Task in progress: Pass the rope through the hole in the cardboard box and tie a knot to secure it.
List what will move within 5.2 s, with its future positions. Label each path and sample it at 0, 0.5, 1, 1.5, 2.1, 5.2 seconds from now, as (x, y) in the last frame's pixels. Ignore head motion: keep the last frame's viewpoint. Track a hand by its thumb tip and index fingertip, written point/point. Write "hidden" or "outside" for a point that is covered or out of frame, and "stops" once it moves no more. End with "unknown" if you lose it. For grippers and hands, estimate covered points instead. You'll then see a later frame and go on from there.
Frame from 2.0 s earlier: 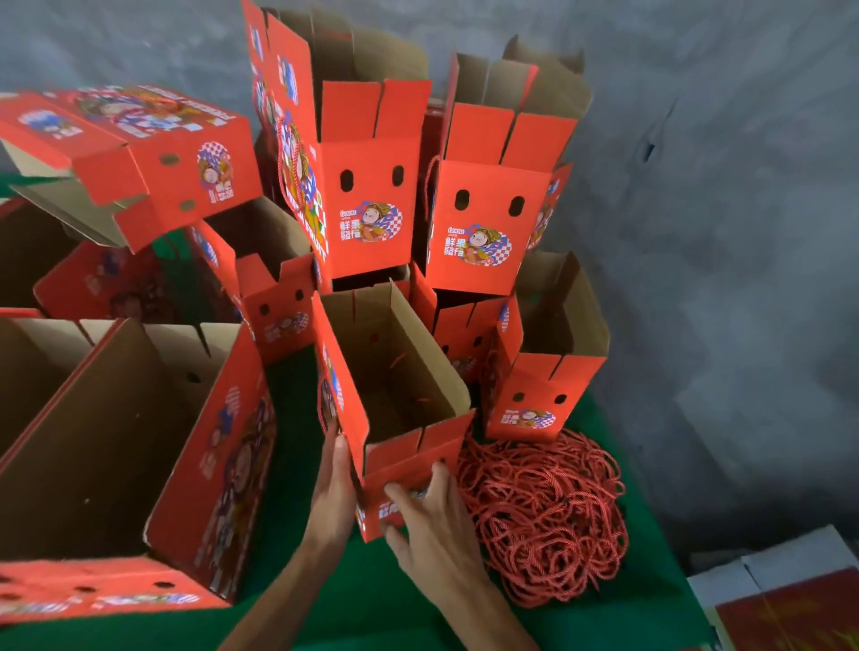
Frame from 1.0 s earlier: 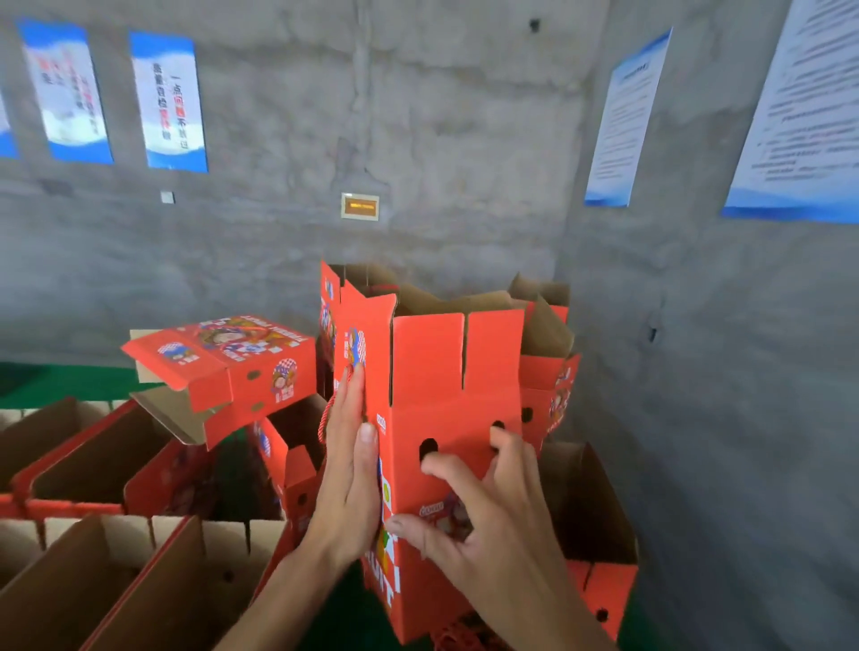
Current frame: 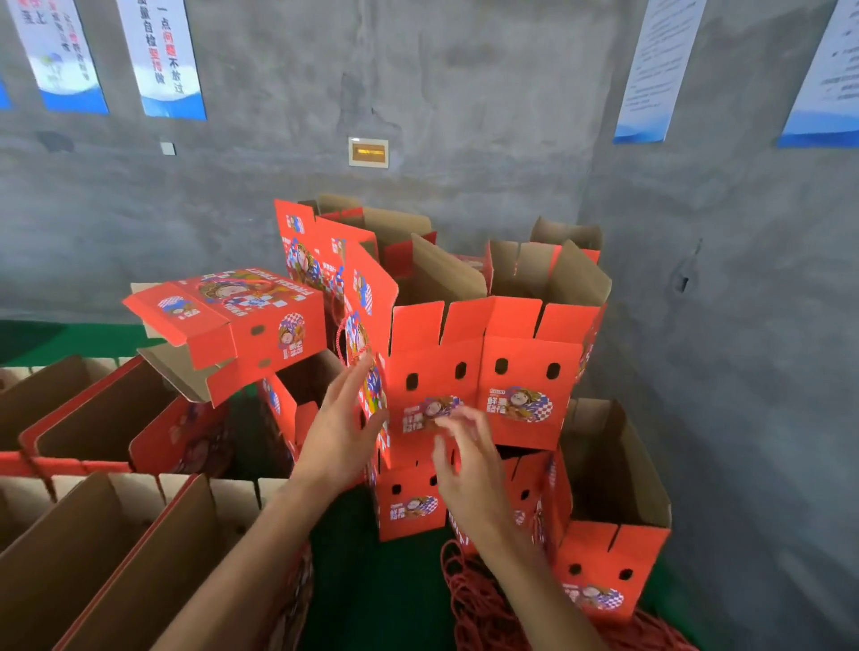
red printed cardboard box: (201, 570) (181, 648) outside outside outside outside
short red rope: hidden hidden outside (428, 628) outside outside
left hand: (382, 411)/(369, 354) (311, 550)/(303, 483) (321, 573)/(327, 490) (378, 589)/(381, 549) (375, 589)/(372, 599) (360, 606)/(361, 617)
right hand: (435, 439)/(433, 420) (449, 619)/(451, 612) outside (419, 610)/(418, 616) outside outside

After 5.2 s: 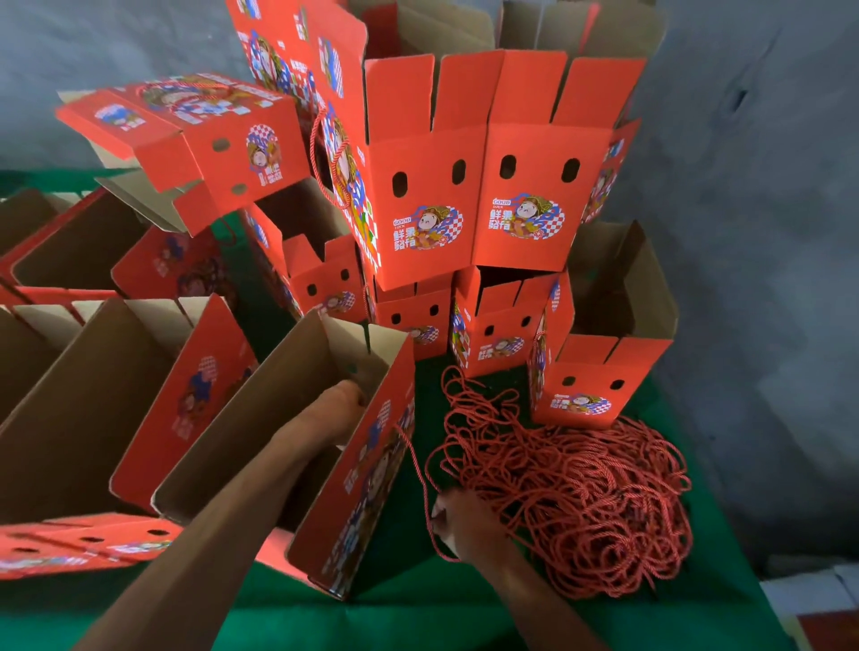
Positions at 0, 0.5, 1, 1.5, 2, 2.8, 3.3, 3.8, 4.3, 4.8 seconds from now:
red printed cardboard box: (306, 454) (309, 449) (316, 440) (321, 436) (328, 433) (323, 437) (346, 435) (346, 439) (341, 438) (412, 423)
short red rope: (424, 490) (407, 453) (403, 454) (413, 458) (413, 451) (418, 436) (418, 436) (418, 436) (418, 436) hidden
left hand: (361, 405)/(363, 414) (376, 437)/(376, 454) (351, 391)/(363, 416) (390, 423)/(397, 453) (393, 464)/(386, 450) (266, 388)/(299, 378) (300, 397)/(330, 366) (348, 371)/(355, 312) (389, 311)/(380, 305) (344, 306)/(337, 308)
right hand: (434, 522)/(437, 522) (402, 466)/(399, 460) (396, 463)/(393, 464) (401, 471)/(400, 480) (406, 464)/(405, 476) (439, 432)/(443, 450) (444, 420)/(438, 431) (430, 423)/(428, 437) (439, 530)/(427, 544) (508, 425)/(495, 430)

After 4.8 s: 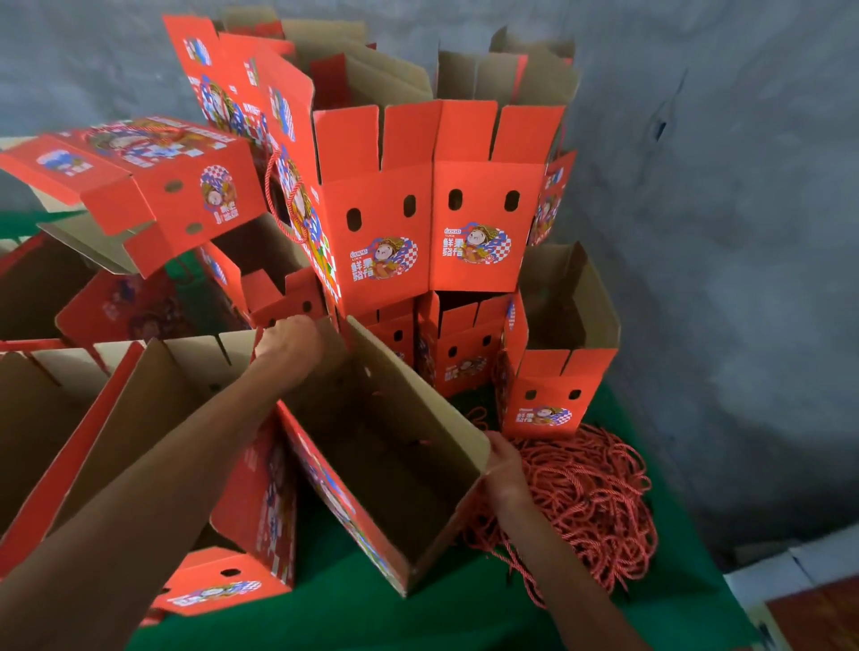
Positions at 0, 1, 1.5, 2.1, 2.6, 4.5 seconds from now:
red printed cardboard box: (383, 450) (377, 457) (325, 473) (323, 473) (322, 472) (329, 470)
short red rope: hidden (506, 409) (513, 453) (495, 515) (465, 511) (471, 498)
left hand: (307, 338)/(301, 340) (441, 507)/(421, 485) (419, 412)/(407, 421) (407, 415)/(412, 426) (403, 414)/(407, 423) (394, 414)/(392, 443)
right hand: (477, 443)/(465, 449) (516, 409)/(499, 420) (515, 436)/(505, 462) (486, 516)/(498, 516) (463, 553)/(471, 529) (491, 504)/(482, 512)

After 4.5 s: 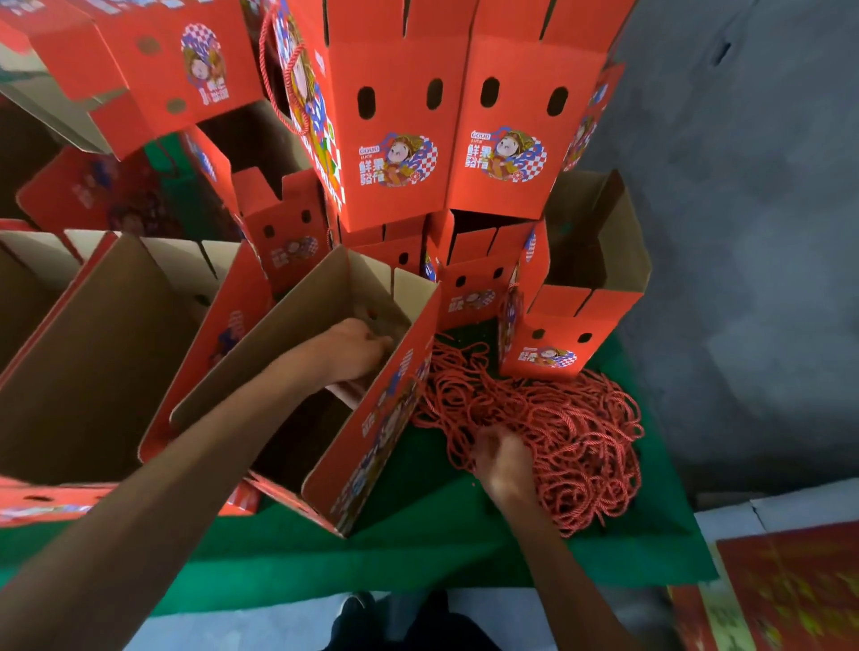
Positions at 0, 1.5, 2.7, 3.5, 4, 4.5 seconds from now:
red printed cardboard box: (322, 389) (322, 383) (335, 373) (351, 351) (359, 340) (390, 344)
short red rope: (463, 430) (421, 438) (413, 383) hidden hidden hidden
left hand: (394, 339)/(389, 368) (385, 373)/(382, 391) (404, 407)/(392, 402) (408, 335)/(399, 346) (432, 349)/(424, 352) (372, 332)/(347, 271)
right hand: (483, 438)/(473, 444) (415, 477)/(424, 482) (404, 409)/(401, 397) (414, 395)/(427, 395) (394, 457)/(379, 416) (406, 445)/(429, 409)

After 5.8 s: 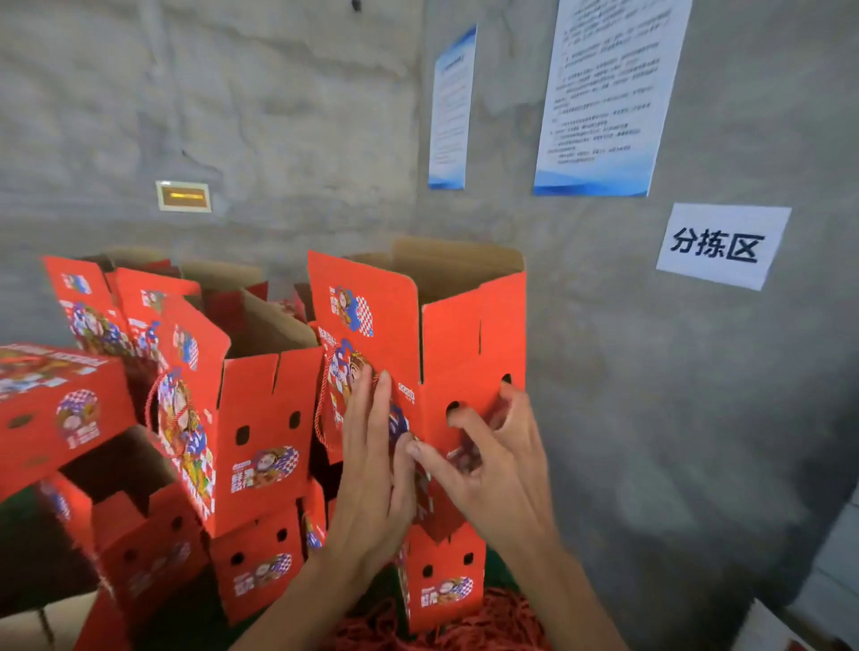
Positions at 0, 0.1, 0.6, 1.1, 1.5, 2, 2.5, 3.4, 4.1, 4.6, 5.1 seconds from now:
red printed cardboard box: (423, 376) (409, 373) (363, 364) (357, 384) stops
red printed cardboard box: (60, 628) (60, 628) (60, 628) (60, 628) (60, 628) outside outside outside outside outside outside
left hand: (405, 432)/(383, 373) (391, 430)/(370, 374) (336, 401)/(323, 366) (232, 518)/(234, 501) outside/(120, 599) outside/(129, 621) outside/(209, 634) outside outside outside (162, 634)/outside
right hand: (415, 443)/(444, 421) (400, 433)/(423, 416) (352, 424)/(349, 395) (344, 528)/(344, 519) outside outside (310, 634)/(309, 642) outside outside outside outside

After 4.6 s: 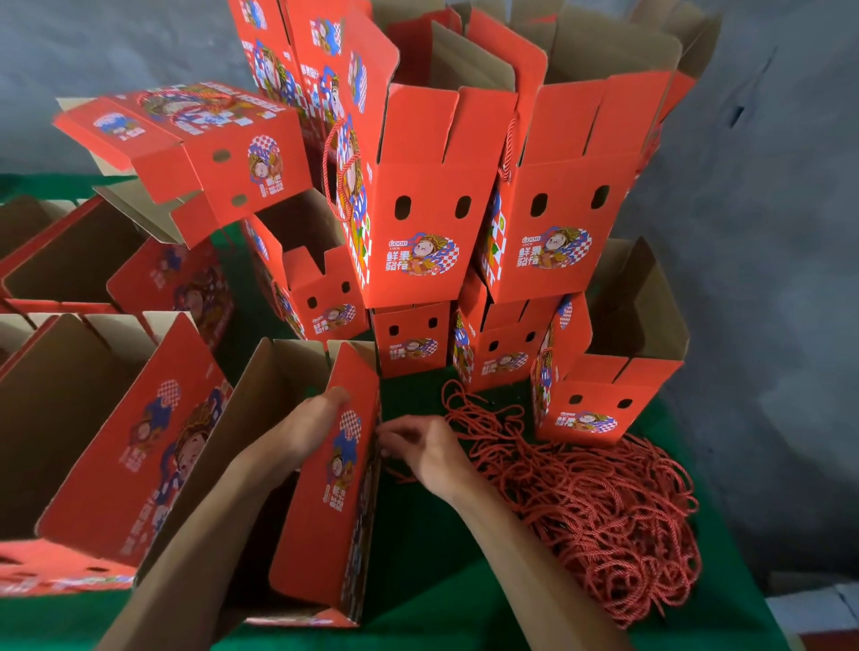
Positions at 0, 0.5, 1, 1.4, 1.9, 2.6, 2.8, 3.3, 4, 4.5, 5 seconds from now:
red printed cardboard box: (275, 483) (277, 483) (280, 480) (282, 477) (284, 475) (284, 486) (282, 484) (286, 480) stops
short red rope: (395, 463) (391, 468) (411, 427) (414, 439) (423, 477) (417, 490) (408, 477) (388, 477) (388, 475) stops
left hand: (346, 394)/(353, 421) (344, 369)/(371, 416) (366, 451)/(363, 444) (336, 386)/(359, 420) (365, 446)/(363, 462) (345, 447)/(354, 467) (344, 441)/(355, 467) (343, 439)/(357, 475) (357, 515)/(349, 499) (237, 456)/(291, 423) (225, 438)/(258, 431)
right hand: (385, 436)/(378, 436) (376, 431)/(379, 427) (373, 443)/(372, 428) (428, 436)/(420, 451) (440, 489)/(449, 493) (415, 571)/(421, 564) (396, 536)/(396, 545) (372, 520)/(370, 525) (371, 498)/(371, 531) (382, 497)/(383, 481) (400, 505)/(403, 517)

